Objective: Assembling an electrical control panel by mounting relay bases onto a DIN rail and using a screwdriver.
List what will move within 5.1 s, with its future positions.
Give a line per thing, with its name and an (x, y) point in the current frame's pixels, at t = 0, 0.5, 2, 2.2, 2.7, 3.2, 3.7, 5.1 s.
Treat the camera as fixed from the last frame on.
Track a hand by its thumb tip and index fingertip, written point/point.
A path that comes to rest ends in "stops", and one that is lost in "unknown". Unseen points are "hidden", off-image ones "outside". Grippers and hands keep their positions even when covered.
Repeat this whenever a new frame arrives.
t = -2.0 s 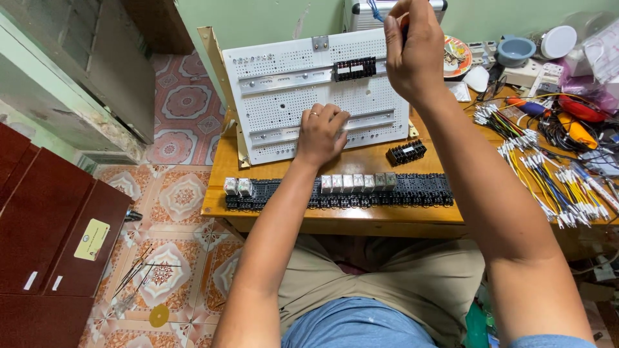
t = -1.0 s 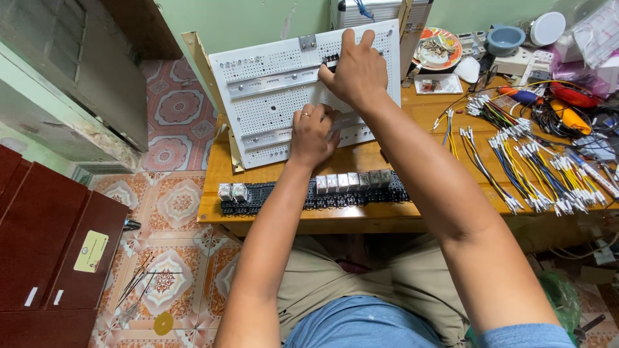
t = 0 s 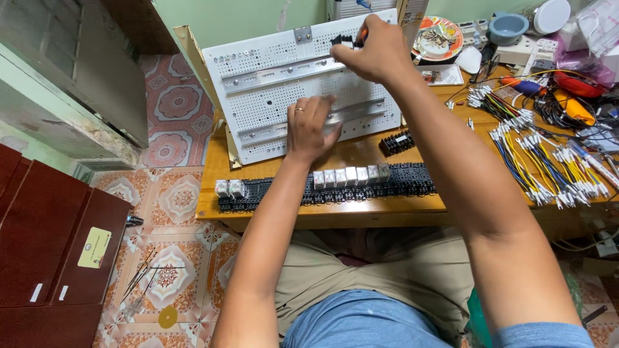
orange and blue screwdriver: (363, 34) hidden (406, 128) (405, 121) (377, 131) (369, 136) (407, 120) (464, 198)
black terminal block strip with white labels: (348, 43) (351, 135) (349, 149) (348, 149) (342, 150) (343, 149) (349, 149) (349, 154)
black terminal block strip: (398, 143) hidden (381, 145) (382, 144) (367, 141) (364, 145) (382, 147) (382, 147)
left hand: (344, 118)/(336, 100) (366, 155)/(364, 122) (348, 157)/(353, 141) (347, 159)/(350, 142) (343, 159)/(345, 143) (342, 159)/(345, 143) (347, 159)/(348, 139) (264, 210)/(250, 180)
right hand: (337, 51)/(363, 43) (340, 146)/(365, 133) (408, 141)/(397, 128) (405, 134)/(396, 122) (372, 148)/(363, 134) (366, 153)/(358, 140) (386, 134)/(383, 116) (455, 179)/(457, 191)

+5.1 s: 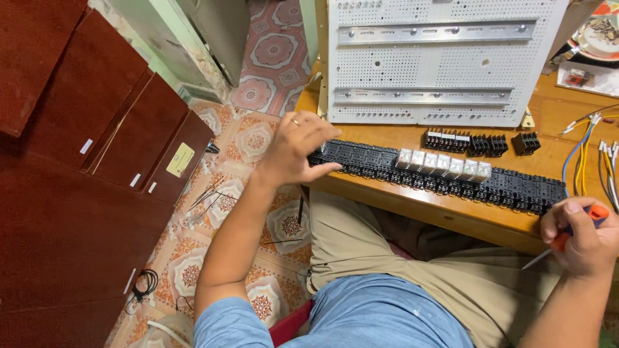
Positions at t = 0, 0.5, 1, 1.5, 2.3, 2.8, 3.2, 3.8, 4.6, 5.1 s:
black relay base: (387, 164) (387, 164) (387, 164) (387, 164) (387, 164) (387, 164) (387, 164) (386, 161) (375, 125) (345, 25)
left hand: (342, 168)/(340, 135) (384, 179)/(386, 152) (378, 171)/(390, 144) (381, 170)/(392, 144) (390, 182)/(396, 123) (391, 182)/(395, 122) (391, 180)/(394, 136) (385, 180)/(394, 145) (377, 145)/(381, 105) (347, 49)/(348, 2)
right hand: (569, 205)/(566, 219) (572, 202)/(566, 211) stops

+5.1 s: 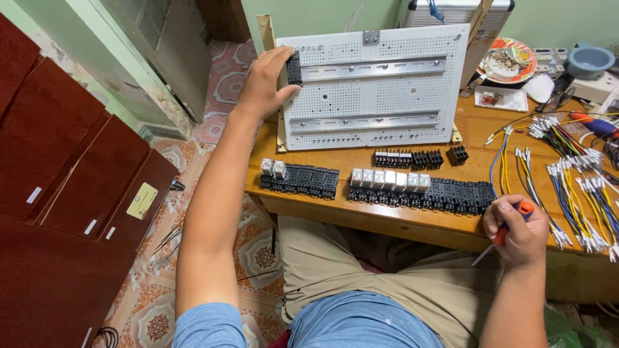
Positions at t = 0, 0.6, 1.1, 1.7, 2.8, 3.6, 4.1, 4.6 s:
left hand: (298, 88)/(294, 50) (299, 92)/(295, 56) (297, 91)/(295, 55) (295, 91)/(294, 53) (295, 79)/(275, 69) (299, 78)/(283, 77) (297, 81)/(277, 77) (297, 92)/(290, 51)

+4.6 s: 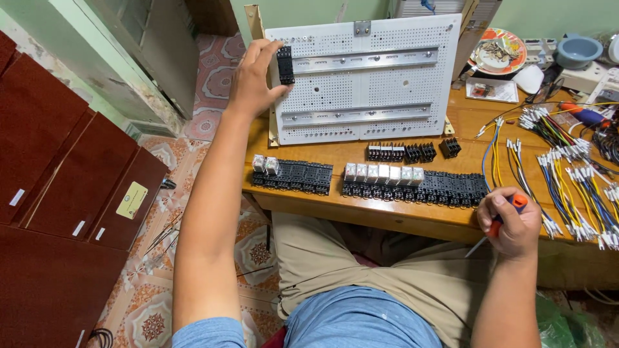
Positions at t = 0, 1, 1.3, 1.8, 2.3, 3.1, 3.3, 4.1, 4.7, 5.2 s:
black relay base: (324, 180) (324, 180) (324, 180) (324, 178) (314, 138) (291, 119) stops
left hand: (289, 87)/(281, 44) (279, 83)/(279, 42) (300, 92)/(288, 75) (325, 196)/(326, 166) (319, 157)/(318, 126) (295, 136)/(293, 101) (295, 135)/(292, 102) (292, 138)/(284, 105) stops

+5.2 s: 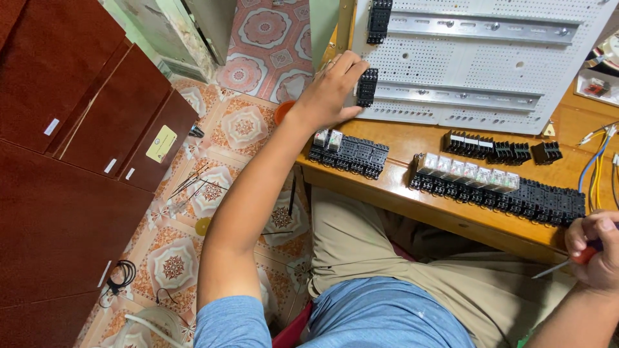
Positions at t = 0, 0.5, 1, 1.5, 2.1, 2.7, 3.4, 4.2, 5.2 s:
orange and blue screwdriver: (586, 253) (588, 251) (589, 251) (593, 250) (600, 253) (554, 173) (487, 127) (428, 9) hidden
black terminal block strip with white labels: (469, 145) (469, 145) (469, 145) (469, 145) (472, 149) (492, 152) (469, 129) (411, 12) (406, 20)
left hand: (361, 111)/(366, 68) (371, 108)/(373, 72) (366, 113)/(370, 72) (367, 114)/(374, 65) (458, 160)/(457, 132) (463, 160)/(463, 138) (456, 140)/(461, 121) (399, 24)/outside (394, 33)/(394, 11)
right hand: (602, 221)/(595, 234) (601, 224)/(595, 223) (596, 224)/(603, 227) (598, 224)/(594, 226) (602, 227)/(592, 232) (529, 177)/(533, 163) (478, 147)/(484, 130) (423, 24)/(428, 10) (412, 36)/(422, 15)

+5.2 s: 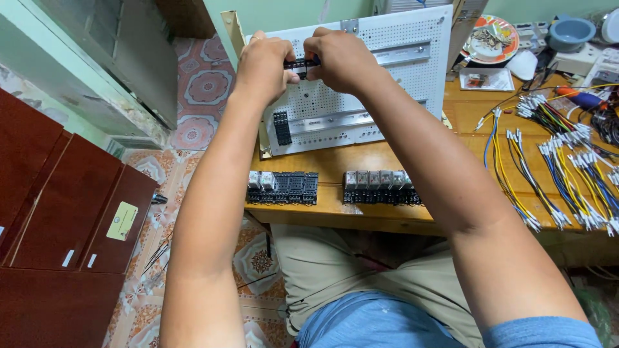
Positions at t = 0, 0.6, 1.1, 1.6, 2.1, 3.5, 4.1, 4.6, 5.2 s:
orange and blue screwdriver: hidden (314, 60) (437, 97) (449, 142) (430, 147) hidden hidden hidden hidden
black terminal block strip: (423, 159) (423, 159) (423, 159) (423, 159) (419, 156) (293, 128) (297, 128) (300, 125) (295, 127)
small black terminal block: (454, 146) (454, 146) (454, 146) (447, 146) (434, 150) hidden hidden hidden hidden
left hand: (296, 78)/(289, 62) (300, 78)/(291, 63) (313, 80)/(308, 45) (318, 76)/(304, 59) (319, 76)/(307, 58) (290, 139)/(287, 107) (296, 132)/(294, 117) (297, 138)/(294, 116) (295, 138)/(290, 117)
right hand: (311, 78)/(313, 61) (314, 76)/(315, 63) (420, 117)/(422, 97) (441, 163)/(435, 137) (416, 166)/(408, 141) (300, 136)/(302, 116) (319, 134)/(312, 117) (319, 136)/(315, 116) (307, 137)/(308, 119)

